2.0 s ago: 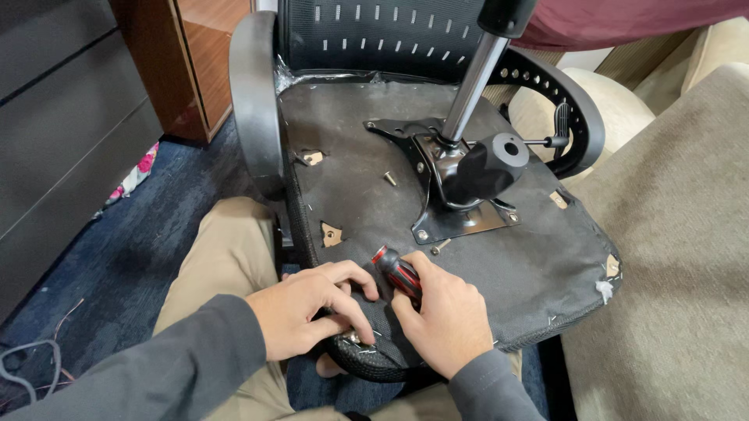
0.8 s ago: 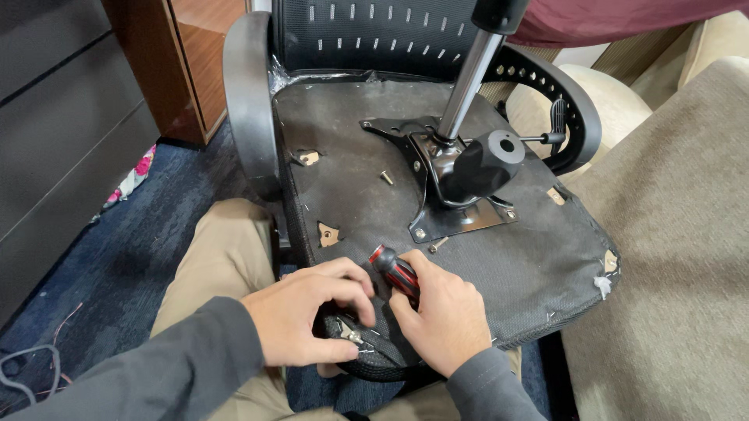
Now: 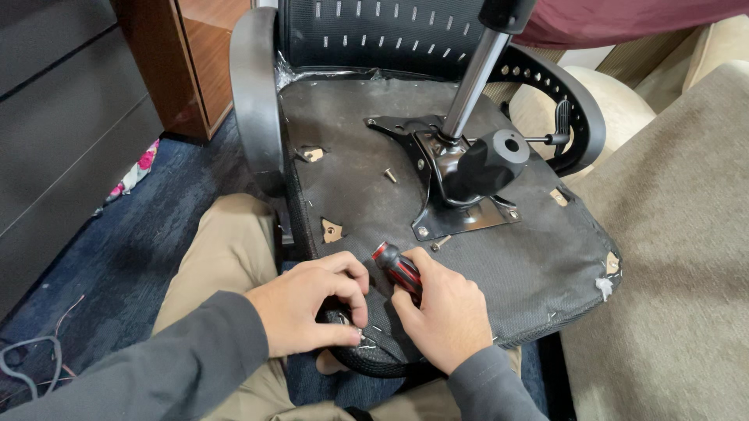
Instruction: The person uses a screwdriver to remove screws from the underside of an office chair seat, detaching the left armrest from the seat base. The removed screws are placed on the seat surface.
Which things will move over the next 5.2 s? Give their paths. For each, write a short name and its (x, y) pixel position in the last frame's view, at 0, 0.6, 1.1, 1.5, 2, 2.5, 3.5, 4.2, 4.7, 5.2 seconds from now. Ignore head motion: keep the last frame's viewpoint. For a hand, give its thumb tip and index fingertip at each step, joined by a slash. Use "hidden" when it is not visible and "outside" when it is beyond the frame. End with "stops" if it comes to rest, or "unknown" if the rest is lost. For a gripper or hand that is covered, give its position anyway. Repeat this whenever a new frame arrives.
red and black screwdriver: (404, 274) (403, 273) (403, 273) (403, 275) (403, 273) (418, 268) (472, 280) (463, 278) (461, 261) (426, 240)
left hand: (352, 342)/(352, 327) (348, 346)/(352, 320) (352, 339)/(361, 325) (351, 341)/(350, 325) (351, 340)/(352, 324) (339, 327)/(364, 309) (342, 343)/(350, 327) (344, 338)/(355, 326) stops
right hand: (398, 287)/(402, 263) (398, 286)/(404, 265) (398, 285)/(402, 265) (397, 287)/(402, 265) (397, 284)/(401, 259) (402, 285)/(421, 270) (462, 261)/(455, 264) (435, 295)/(443, 264) (416, 284)/(436, 251) (401, 274)/(413, 238)

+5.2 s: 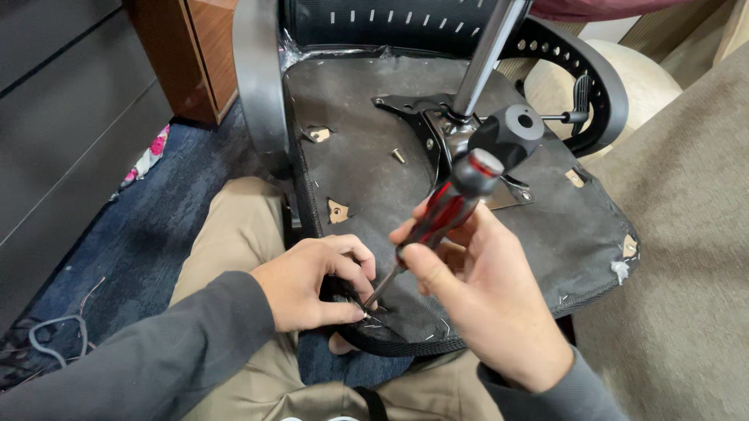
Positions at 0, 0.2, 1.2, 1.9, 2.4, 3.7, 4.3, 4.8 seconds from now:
red and black screwdriver: (438, 222) (443, 231) (458, 245) (457, 252) (448, 257) (456, 241) (450, 258) (449, 267)
left hand: (356, 319)/(364, 306) (356, 322)/(367, 308) (350, 302)/(371, 289) (351, 304)/(368, 290) (349, 303)/(372, 289) (360, 324)/(365, 311) (357, 323)/(365, 314) (353, 331)/(357, 316)
right hand: (411, 256)/(424, 220) (399, 256)/(422, 222) (429, 270)/(439, 240) (429, 281)/(441, 237) (402, 289)/(428, 243) (417, 275)/(443, 239) (410, 294)/(421, 242) (394, 289)/(427, 241)

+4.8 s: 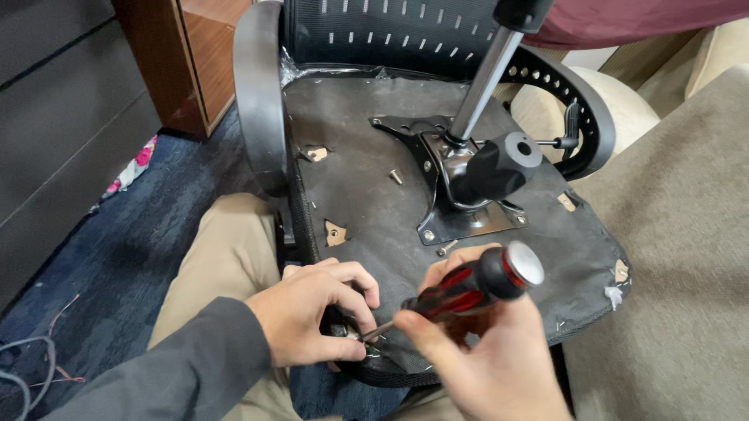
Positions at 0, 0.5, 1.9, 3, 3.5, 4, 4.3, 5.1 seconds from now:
red and black screwdriver: (456, 294) (460, 269) (462, 273) (477, 293) (470, 289) (466, 275) (470, 282) (474, 287)
left hand: (358, 358)/(362, 342) (358, 354)/(366, 340) (352, 323)/(374, 331) (353, 325)/(375, 311) (350, 326)/(372, 319) stops
right hand: (401, 316)/(434, 266) (419, 297)/(445, 263) (410, 302)/(439, 272) (433, 320)/(460, 266) (430, 320)/(448, 262) (441, 309)/(451, 257) (426, 304)/(449, 269) (427, 310)/(456, 279)

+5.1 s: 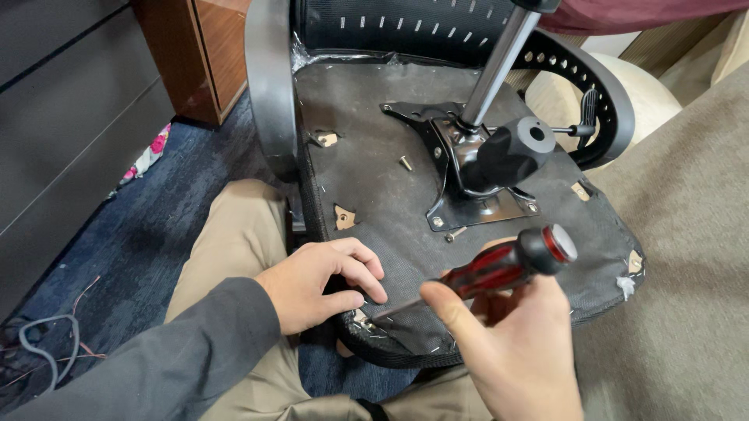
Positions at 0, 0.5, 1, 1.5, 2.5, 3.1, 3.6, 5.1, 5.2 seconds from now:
red and black screwdriver: (485, 272) (482, 263) (476, 262) (469, 267) (483, 259) (480, 269) (487, 266) (466, 256) (452, 281)
right hand: (437, 295)/(467, 265) (446, 284)/(464, 246) (439, 291)/(463, 250) (440, 297)/(458, 247) (442, 283)/(456, 242) (425, 285)/(458, 263) (440, 278)/(461, 255) (429, 293)/(451, 253) (414, 299)/(448, 262)

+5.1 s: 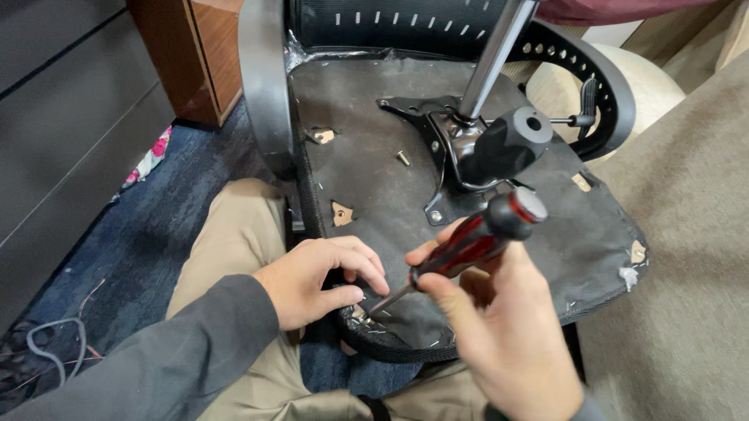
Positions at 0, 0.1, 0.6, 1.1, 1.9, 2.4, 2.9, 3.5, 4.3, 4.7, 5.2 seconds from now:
red and black screwdriver: (461, 249) (448, 275) (459, 252) (463, 240) (470, 254) (469, 249) (463, 242) (461, 245) (472, 256) (465, 245) (463, 248)
right hand: (424, 287)/(446, 247) (410, 294)/(444, 257) (428, 287)/(446, 243) (451, 274)/(461, 214) (441, 283)/(456, 230) (440, 281)/(446, 231) (414, 265)/(445, 239) (413, 268)/(439, 230) (425, 278)/(452, 251) (428, 283)/(455, 255) (423, 275)/(448, 239)

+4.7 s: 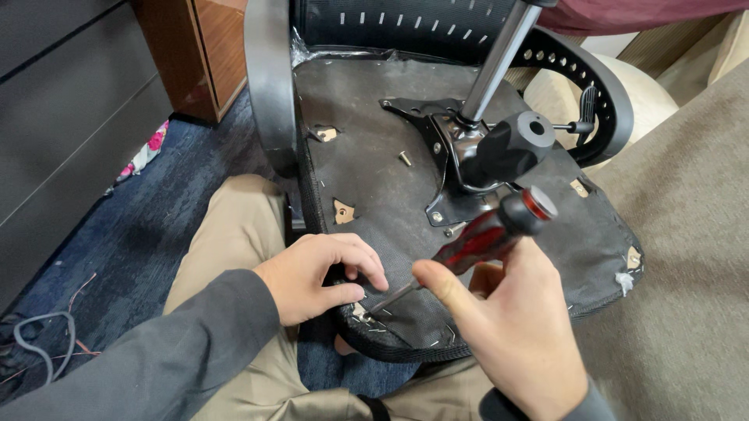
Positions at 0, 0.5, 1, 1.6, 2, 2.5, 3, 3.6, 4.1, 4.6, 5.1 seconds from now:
red and black screwdriver: (470, 243) (470, 246) (488, 255) (473, 248) (475, 244) (459, 229) (459, 228) (474, 244) (479, 245) (477, 237) (464, 231)
left hand: (359, 299)/(379, 287) (361, 299)/(382, 286) (360, 298)/(380, 288) (360, 299)/(380, 288) (360, 301)/(380, 289) (361, 302)/(381, 300) (369, 296)/(383, 283) (367, 292)/(384, 283) (366, 294)/(382, 284) (376, 322)/(384, 307) (375, 310)/(383, 319)
right hand: (433, 281)/(461, 254) (430, 272)/(455, 237) (441, 264)/(470, 231) (425, 276)/(449, 228) (436, 266)/(440, 236) (431, 260)/(445, 221) (435, 260)/(452, 212) (436, 268)/(454, 238) (441, 252)/(459, 230) (448, 255)/(469, 229) (453, 257)/(463, 215)

